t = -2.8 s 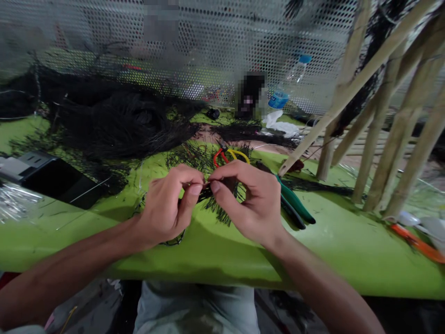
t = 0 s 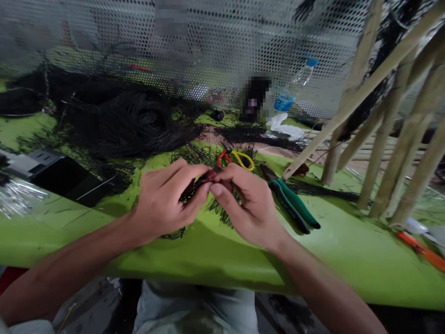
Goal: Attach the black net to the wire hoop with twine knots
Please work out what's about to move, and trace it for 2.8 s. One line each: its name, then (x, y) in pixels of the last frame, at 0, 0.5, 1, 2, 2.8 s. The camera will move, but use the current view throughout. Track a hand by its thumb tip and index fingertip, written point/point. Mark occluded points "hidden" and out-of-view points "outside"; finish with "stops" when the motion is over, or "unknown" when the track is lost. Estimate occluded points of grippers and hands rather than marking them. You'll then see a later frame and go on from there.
left hand: (210, 182)/(212, 173) (205, 177)/(211, 168) (209, 175)/(213, 172) (214, 185)/(221, 184) (206, 181)/(215, 171)
right hand: (212, 184)/(215, 190) (220, 183)/(227, 205) (211, 184)/(227, 200) (204, 216)/(247, 223) (222, 188)/(230, 202)

